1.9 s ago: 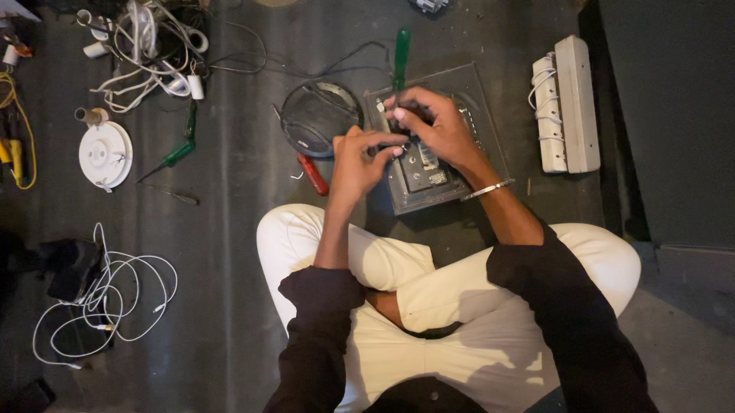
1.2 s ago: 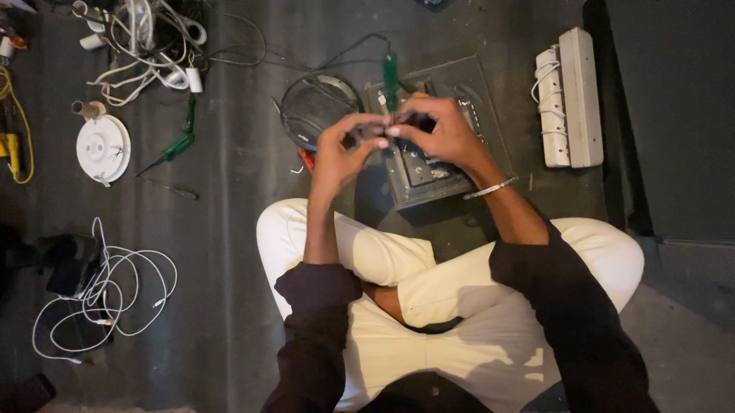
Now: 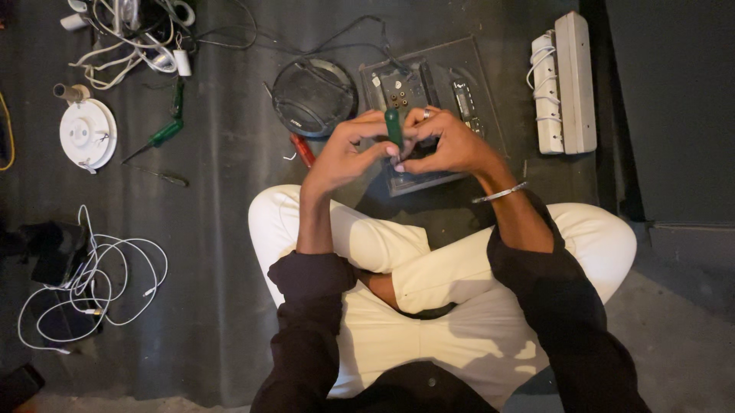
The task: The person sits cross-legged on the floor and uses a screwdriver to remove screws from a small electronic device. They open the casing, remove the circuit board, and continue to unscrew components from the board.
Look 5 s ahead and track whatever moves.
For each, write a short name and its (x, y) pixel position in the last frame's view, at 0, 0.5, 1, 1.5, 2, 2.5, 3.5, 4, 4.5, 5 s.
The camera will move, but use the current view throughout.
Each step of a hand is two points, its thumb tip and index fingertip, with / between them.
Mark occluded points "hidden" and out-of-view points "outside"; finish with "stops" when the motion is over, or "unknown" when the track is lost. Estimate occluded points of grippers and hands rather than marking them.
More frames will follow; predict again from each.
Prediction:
green-handled screwdriver: (395, 137) (400, 150) (401, 151) (400, 151) (405, 149) (398, 144) (403, 146) (403, 140) (412, 113) (423, 101)
left hand: (398, 152)/(408, 134) (399, 164)/(408, 159) (410, 179)/(398, 142) (402, 165)/(396, 143) (398, 160)/(407, 137) (411, 167)/(413, 132) (406, 162)/(394, 138) (398, 186)/(394, 158) (402, 186)/(404, 172) (412, 151)/(401, 137)
right hand: (404, 173)/(402, 158) (409, 173)/(404, 159) (413, 183)/(403, 163) (409, 179)/(409, 158) (413, 177)/(421, 160) (407, 174)/(403, 155) (408, 170)/(405, 151) (413, 169)/(399, 157) (412, 148)/(402, 134) (418, 128)/(410, 115)

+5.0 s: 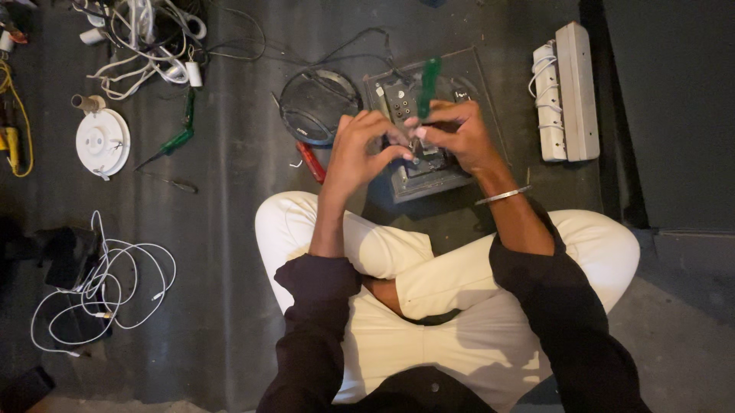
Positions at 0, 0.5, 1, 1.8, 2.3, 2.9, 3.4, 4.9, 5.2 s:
green-handled screwdriver: (424, 108) (429, 90) (403, 71) (393, 68) (385, 78) (379, 85) (376, 82) stops
black panel with sockets and barcode: (413, 127) (413, 127) (413, 127) (416, 143) stops
left hand: (412, 157)/(402, 143) (390, 126)/(385, 114) (383, 124)/(369, 90) (383, 124)/(362, 97) (360, 110)/(359, 96) (357, 108)/(364, 94) (377, 93)/(375, 69) (378, 93)/(364, 85) (373, 92)/(373, 77)
right hand: (419, 134)/(411, 122) (420, 118)/(413, 104) (398, 91)/(400, 84) (389, 87)/(387, 76) (384, 94)/(379, 82) (381, 99)/(382, 88) (382, 99)/(379, 86) (378, 106)/(379, 87) (376, 102)/(375, 91)

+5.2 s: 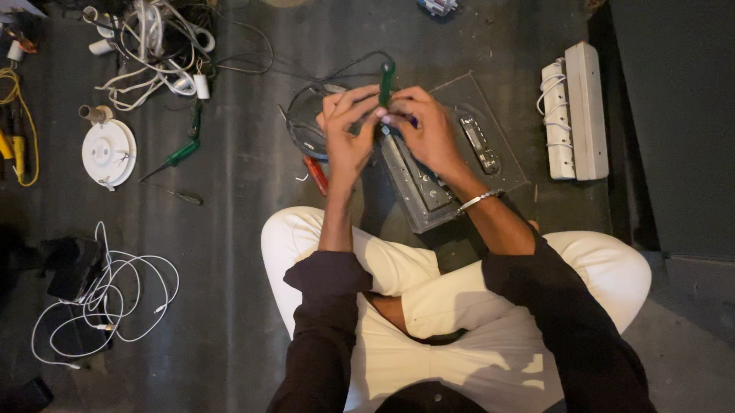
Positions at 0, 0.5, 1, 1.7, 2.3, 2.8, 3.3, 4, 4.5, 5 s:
green-handled screwdriver: (385, 96) (380, 93) (381, 98) (385, 98) (379, 98) (398, 82) (409, 73) (421, 69) (420, 68) (454, 73)
left hand: (385, 110)/(385, 96) (386, 110)/(374, 103) (386, 111)/(379, 106) (388, 114)/(380, 103) (378, 111)/(376, 101) (376, 123)/(376, 111) (383, 120)/(380, 116) (362, 125)/(377, 112) (376, 135)/(376, 117) (383, 127)/(378, 113)
right hand: (386, 119)/(385, 108) (389, 118)/(389, 100) (384, 122)/(389, 106) (387, 119)/(387, 105) (386, 119)/(384, 106) (393, 110)/(388, 106) (396, 104)/(391, 102) (403, 100)/(396, 98) (406, 102)/(401, 98) (441, 113)/(440, 108)

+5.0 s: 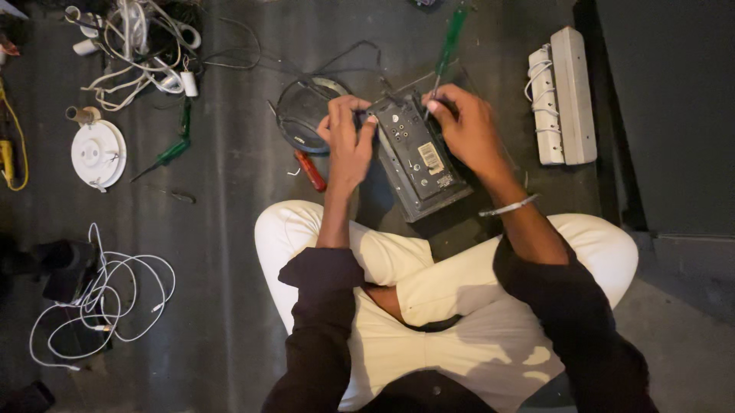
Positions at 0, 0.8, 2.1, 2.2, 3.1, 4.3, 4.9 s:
green-handled screwdriver: (443, 62) (448, 85) (460, 82) (458, 81) (463, 82) (469, 81) (471, 79)
left hand: (373, 120)/(367, 106) (398, 177)/(378, 112) (388, 158)/(391, 149) (405, 167)/(397, 138) (401, 150)/(387, 138) (385, 139)/(378, 125) (377, 137)/(367, 120)
right hand: (431, 104)/(430, 99) (441, 119)/(443, 114) (441, 122)/(436, 123) (442, 123)/(436, 122) (443, 121)/(436, 122) (455, 109)/(444, 110) (454, 109)/(444, 110)

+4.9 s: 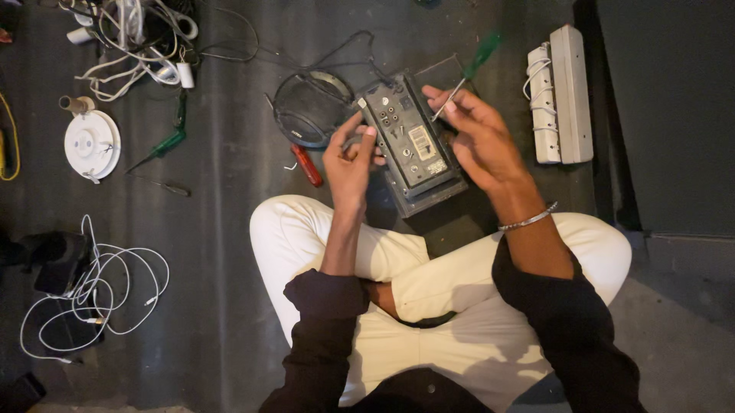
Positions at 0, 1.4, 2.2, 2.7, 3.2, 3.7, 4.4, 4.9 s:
green-handled screwdriver: (467, 76) (448, 85) stops
left hand: (372, 134)/(362, 116) (380, 134)/(370, 125) (376, 129)/(374, 125) (368, 147)/(384, 125) (361, 140)/(374, 116) (373, 133)/(375, 119) (391, 131)/(377, 123) (387, 143)/(386, 133)
right hand: (450, 106)/(440, 107) (433, 123)/(424, 126) stops

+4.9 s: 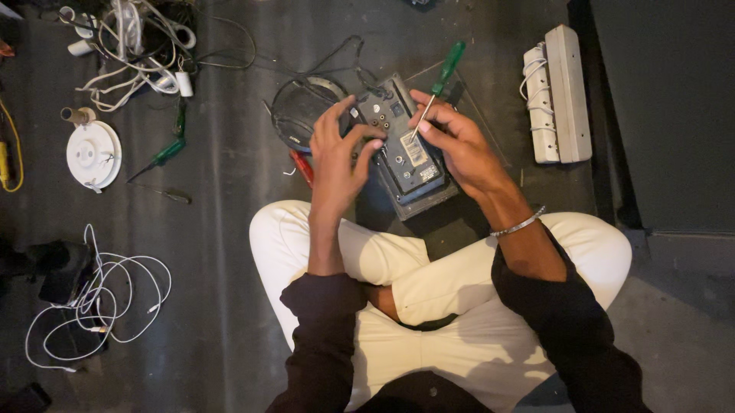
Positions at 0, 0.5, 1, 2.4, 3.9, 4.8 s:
left hand: (380, 145)/(380, 135) (390, 153)/(391, 137) (401, 161)/(402, 150) (380, 146)/(382, 135) (386, 157)/(383, 137) (335, 160)/(332, 144)

